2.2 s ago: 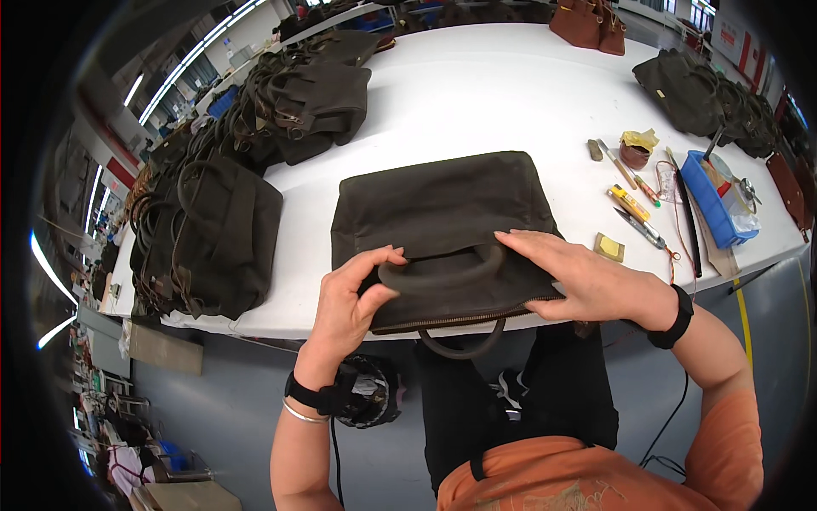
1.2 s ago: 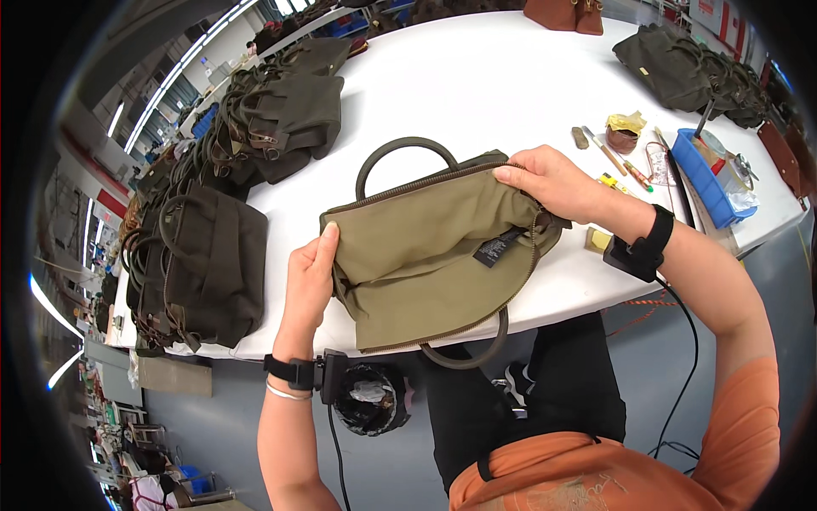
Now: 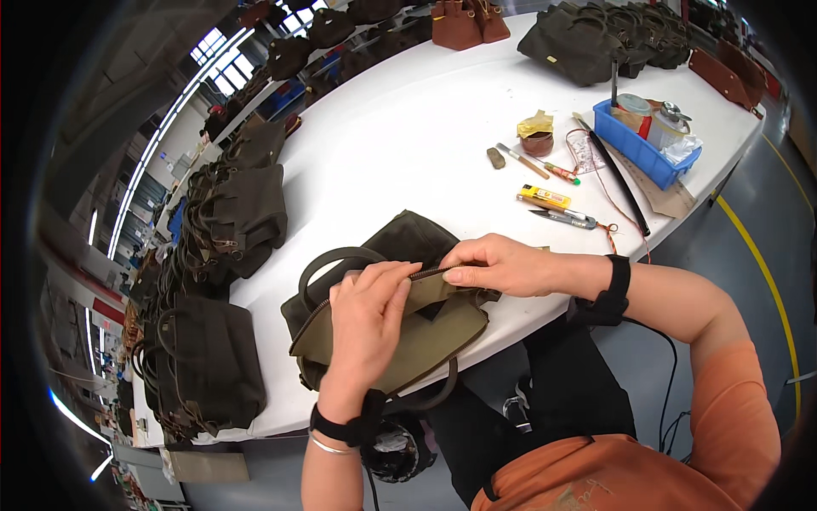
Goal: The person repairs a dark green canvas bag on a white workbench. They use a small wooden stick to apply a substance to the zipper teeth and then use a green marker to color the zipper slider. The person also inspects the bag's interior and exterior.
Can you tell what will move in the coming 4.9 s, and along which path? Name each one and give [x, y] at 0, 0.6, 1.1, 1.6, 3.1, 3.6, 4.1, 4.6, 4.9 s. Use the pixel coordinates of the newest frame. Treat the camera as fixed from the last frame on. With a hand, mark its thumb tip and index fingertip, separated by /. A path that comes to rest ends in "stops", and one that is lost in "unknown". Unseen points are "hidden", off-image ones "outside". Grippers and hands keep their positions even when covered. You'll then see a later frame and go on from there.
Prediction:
grey thread snips with orange cord: [567, 217] [547, 196] [420, 249] hidden [452, 215] [494, 179] [475, 283] [466, 262] [466, 277]
left hand: [405, 287]/[412, 268] [396, 256]/[399, 260] [394, 249]/[404, 257] [398, 245]/[410, 250] [426, 261]/[412, 249] [438, 256]/[424, 264] [425, 251]/[424, 254] [423, 261]/[441, 255] [430, 272]/[442, 252]
right hand: [447, 274]/[445, 281] [562, 198]/[557, 194] [439, 260]/[406, 239] [435, 261]/[408, 248] [442, 232]/[448, 248] [464, 202]/[481, 219] [467, 293]/[460, 272] [461, 281]/[462, 256] [460, 290]/[453, 263]

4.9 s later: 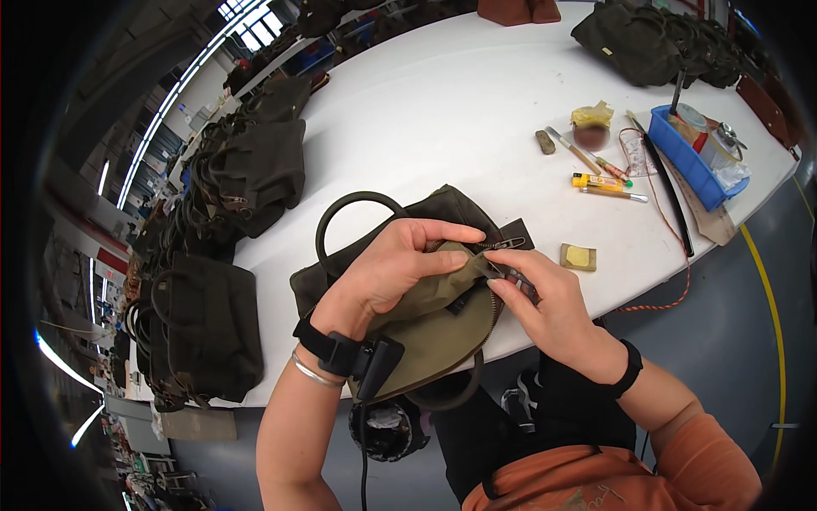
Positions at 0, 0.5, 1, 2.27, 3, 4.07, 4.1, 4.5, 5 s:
grey thread snips with orange cord: [513, 276] [495, 261] [520, 275] [510, 278] [504, 272] [523, 287] [522, 288] [516, 293] [514, 288]
left hand: [464, 260]/[479, 239] [462, 258]/[477, 240] [459, 256]/[475, 238] [459, 256]/[477, 238] [458, 253]/[476, 237] [475, 289]/[480, 250] stops
right hand: [496, 286]/[493, 254] [493, 285]/[480, 259] [497, 281]/[486, 248] [494, 282]/[480, 256] [499, 280]/[486, 253] [498, 293]/[488, 261] stops

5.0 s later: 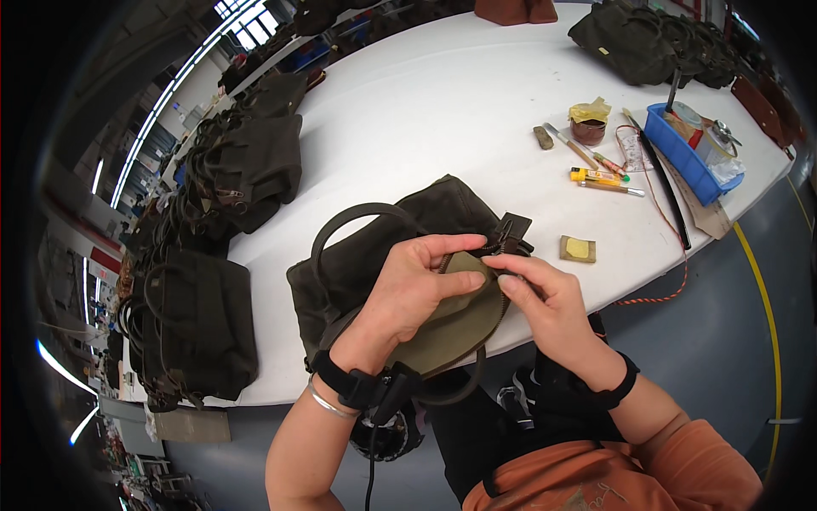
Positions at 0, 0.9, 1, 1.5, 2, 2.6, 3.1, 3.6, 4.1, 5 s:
grey thread snips with orange cord: [516, 278] [513, 275] [512, 275] [510, 273] [496, 262] [513, 268] [500, 271] [492, 270] [516, 275] [614, 212]
left hand: [481, 280]/[483, 244] [480, 279]/[483, 242] [480, 278]/[483, 242] [480, 277]/[484, 241] [479, 278]/[484, 241] [479, 279]/[482, 242] [479, 278]/[485, 241] [479, 279]/[484, 241] [478, 279]/[483, 241] [472, 247]/[481, 241]
right hand: [502, 283]/[489, 257] [503, 289]/[484, 262] [504, 287]/[485, 262] [508, 278]/[494, 253] [502, 283]/[486, 260] [508, 284]/[506, 252] [503, 284]/[505, 264] [502, 282]/[498, 263] [500, 278]/[498, 262] [602, 218]/[609, 190]

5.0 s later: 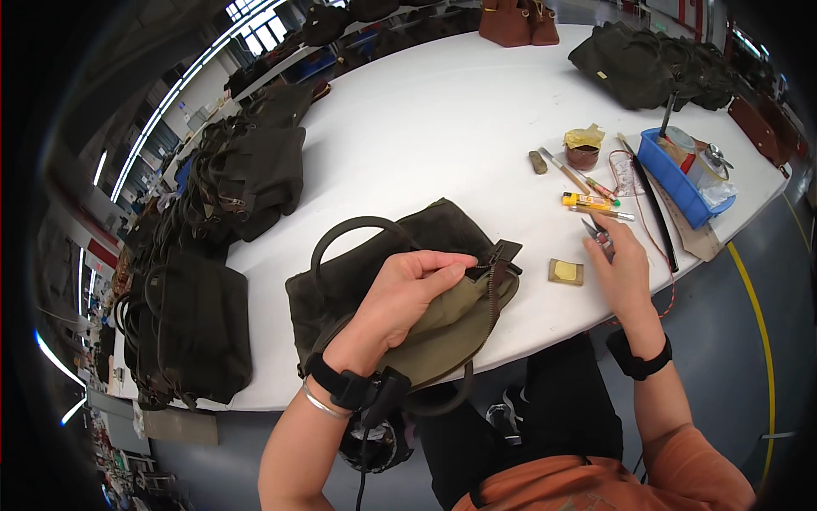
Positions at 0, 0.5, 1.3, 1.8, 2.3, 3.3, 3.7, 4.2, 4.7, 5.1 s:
grey thread snips with orange cord: [599, 236] [576, 218] [566, 243] stops
green-capped pen tool with metal tip: [601, 190] [601, 190] [593, 186] [610, 150] [532, 274] [541, 249] [539, 249] [538, 253] [527, 268] [513, 287]
left hand: [462, 268]/[471, 262] [463, 290]/[461, 265] [461, 256]/[460, 244] [455, 252]/[464, 246] [457, 254]/[470, 248] [459, 256]/[471, 249] [458, 258]/[468, 251] [458, 256]/[471, 250] [461, 257]/[469, 248] [462, 261]/[462, 245]
right hand: [590, 241]/[597, 214] [570, 251]/[566, 213] [596, 188]/[593, 183] [617, 148]/[590, 122] [533, 263]/[498, 244] [499, 258]/[503, 250] [495, 260]/[496, 251] [494, 262]/[498, 255] [485, 272]/[496, 263] [481, 289]/[483, 271]

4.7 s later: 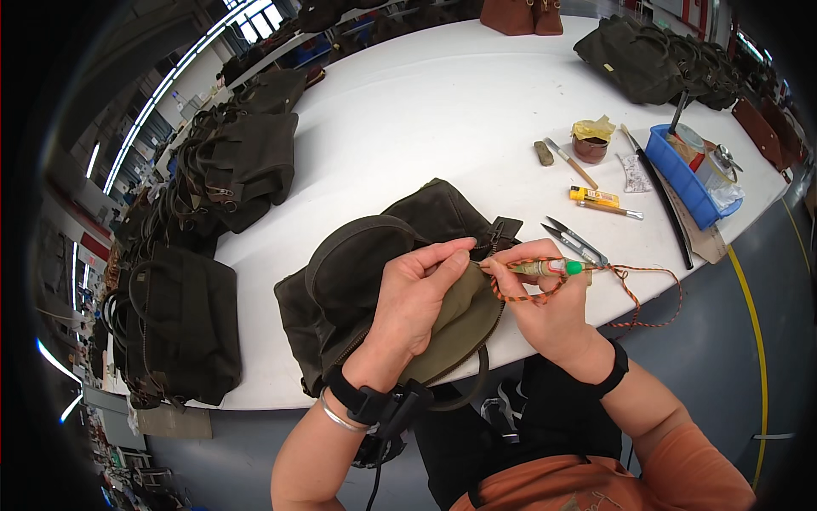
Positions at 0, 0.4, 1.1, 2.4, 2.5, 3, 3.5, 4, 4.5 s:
green-capped pen tool with metal tip: [537, 267] [522, 287] [543, 269] [516, 307] [513, 306] [571, 259] [552, 271] [546, 278] [541, 271]
left hand: [465, 253]/[473, 242] [466, 256]/[466, 239] [465, 256]/[466, 235] [469, 268]/[464, 243] [470, 269]/[464, 243] [466, 262]/[471, 241] [465, 261]/[474, 240] [464, 263]/[470, 240] [472, 269]/[477, 242]
right hand: [492, 269]/[503, 261] [486, 287]/[490, 268] [497, 270]/[503, 263] [489, 302]/[490, 277] [490, 300]/[489, 279] [526, 261]/[534, 253] [507, 275]/[513, 265] [503, 279]/[508, 271] [506, 273]/[509, 267]

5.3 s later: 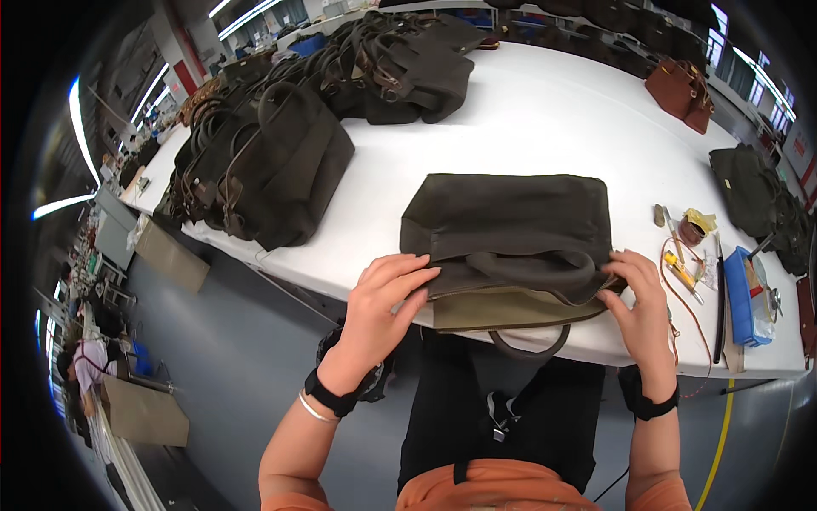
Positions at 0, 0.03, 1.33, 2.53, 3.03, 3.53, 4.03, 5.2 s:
dark green canvas bag: [508, 253] [506, 253] [513, 261] [503, 250] [489, 251] [486, 267] [489, 269] [515, 244]
left hand: [421, 288]/[435, 268] [419, 286]/[432, 269] [400, 276]/[411, 260] [379, 270]/[392, 283] [370, 279]/[383, 291] [374, 314]/[389, 331] [435, 343]/[468, 330] [417, 286]/[495, 300]
right hand: [606, 295]/[614, 259] [606, 293]/[613, 263] [633, 285]/[621, 277] [589, 352]/[600, 340] [546, 378]/[565, 361] [562, 354]/[564, 346] [561, 352]/[567, 354] [545, 302]/[549, 270]

